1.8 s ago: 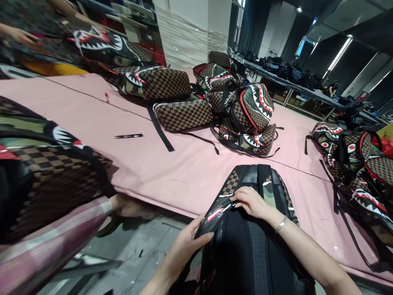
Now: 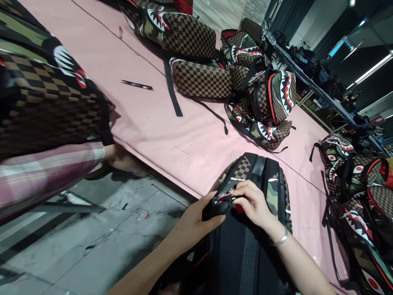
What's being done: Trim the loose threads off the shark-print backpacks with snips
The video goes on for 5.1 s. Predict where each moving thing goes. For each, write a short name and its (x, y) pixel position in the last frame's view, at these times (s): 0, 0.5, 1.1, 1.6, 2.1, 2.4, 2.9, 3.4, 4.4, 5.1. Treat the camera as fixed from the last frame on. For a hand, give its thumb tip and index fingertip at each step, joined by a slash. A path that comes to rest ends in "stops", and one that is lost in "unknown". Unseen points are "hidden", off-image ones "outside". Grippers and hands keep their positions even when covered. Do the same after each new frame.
thread snips with red ribbon: (234, 199) (244, 198) (247, 198) (246, 212) (234, 225) (236, 227) (234, 224) (234, 219) (258, 211) (260, 194)
checkered shark-print backpack: (246, 229) (249, 232) (249, 244) (245, 245) (248, 245) (249, 246) (248, 245) (250, 243) (255, 239) (254, 237)
left hand: (226, 215)/(226, 197) (229, 205)/(232, 199) (210, 222)/(214, 224) (224, 215)/(219, 222) (226, 214)/(222, 213) (225, 215)/(221, 219) (227, 223)/(222, 212) (231, 217)/(225, 214) (248, 197)/(245, 196) (239, 216)/(239, 198)
right hand: (236, 196)/(232, 195) (235, 198)/(238, 205) (238, 199)/(242, 206) (246, 209)/(244, 207) (235, 236)/(235, 226) (239, 238)/(238, 234) (237, 233)/(237, 228) (239, 232)/(236, 220) (254, 214)/(255, 214) (259, 198)/(259, 195)

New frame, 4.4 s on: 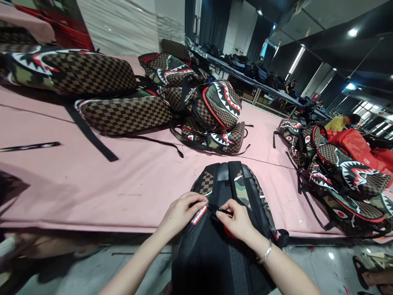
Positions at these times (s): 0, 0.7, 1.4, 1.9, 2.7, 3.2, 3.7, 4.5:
thread snips with red ribbon: (222, 211) (223, 196) (214, 198) (213, 198) (204, 206) (227, 191) (263, 183) (237, 177)
checkered shark-print backpack: (226, 234) (225, 233) (224, 232) (223, 230) (222, 232) (221, 224) (227, 213) (232, 215)
left hand: (207, 203)/(207, 204) (201, 223)/(203, 209) (194, 223)/(196, 205) (194, 222)/(197, 203) (196, 223)/(199, 203) (171, 221)/(173, 222) (184, 200)/(182, 204) (222, 176)/(223, 179)
right hand: (219, 214)/(221, 214) (222, 199)/(222, 197) (212, 202)/(212, 201) (211, 203)/(211, 201) (202, 212)/(203, 209) (224, 193)/(223, 192) (263, 180)/(261, 187) (238, 180)/(238, 176)

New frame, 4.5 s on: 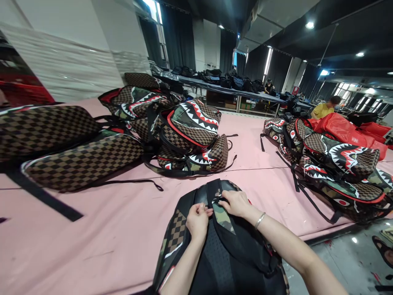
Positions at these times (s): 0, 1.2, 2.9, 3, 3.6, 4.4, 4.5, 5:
thread snips with red ribbon: (219, 200) (217, 201) hidden hidden (284, 240) (268, 228) (286, 231) (290, 240)
checkered shark-print backpack: (221, 246) (218, 244) (222, 218) (231, 229) (250, 249) (251, 251) (257, 252) (233, 246)
right hand: (220, 203)/(221, 197) (219, 202)/(221, 199) outside/(255, 292) outside/(259, 289) (281, 259)/(284, 237) (277, 246)/(272, 236) (286, 240)/(280, 233) (303, 251)/(283, 245)

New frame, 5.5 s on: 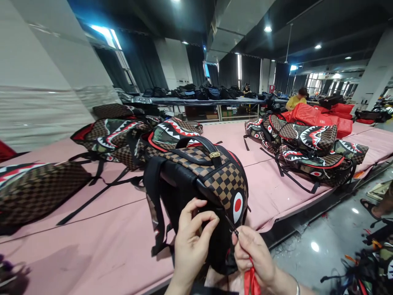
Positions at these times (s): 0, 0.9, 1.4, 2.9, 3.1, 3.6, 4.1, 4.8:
thread snips with red ribbon: (233, 227) (228, 222) (229, 221) (222, 179) (219, 179) (199, 174) (202, 176) (209, 200)
checkered shark-print backpack: (200, 205) (195, 207) (188, 212) (185, 204) (187, 205) (189, 206) (200, 203) (204, 198)
left hand: (212, 218)/(214, 221) (207, 225)/(207, 232) (127, 184)/(138, 183) (160, 183)/(170, 185) (193, 216)/(180, 201) (171, 211)/(170, 208) (173, 213)/(175, 214) (179, 211)/(178, 218)
right hand: (240, 232)/(236, 245) (234, 226)/(229, 240) (221, 221)/(224, 201) (227, 184)/(210, 172) (223, 183)/(206, 170) (202, 178)/(186, 165) (208, 180)/(192, 165) (214, 207)/(212, 197)

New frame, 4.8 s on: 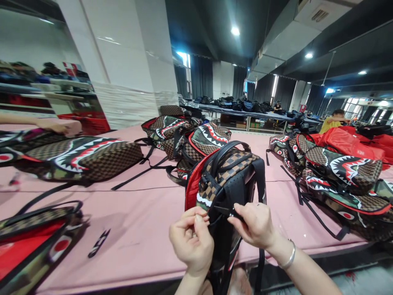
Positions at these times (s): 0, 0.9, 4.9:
checkered shark-print backpack: (344, 203) (344, 203) (329, 235)
left hand: (200, 215)/(197, 222) (203, 216)/(203, 222) (253, 207)/(251, 208)
right hand: (232, 222)/(232, 211) (229, 218)/(229, 214) (310, 265)/(308, 273)

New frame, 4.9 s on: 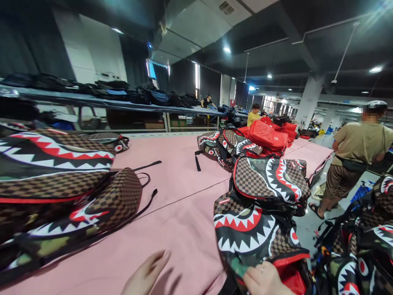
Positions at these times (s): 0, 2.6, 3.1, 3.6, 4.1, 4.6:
thread snips with red ribbon: hidden (210, 275) outside (209, 289) outside hidden
checkered shark-print backpack: (258, 236) outside outside outside outside outside
right hand: (248, 277)/(248, 286) (211, 280)/(205, 274) outside outside outside unknown

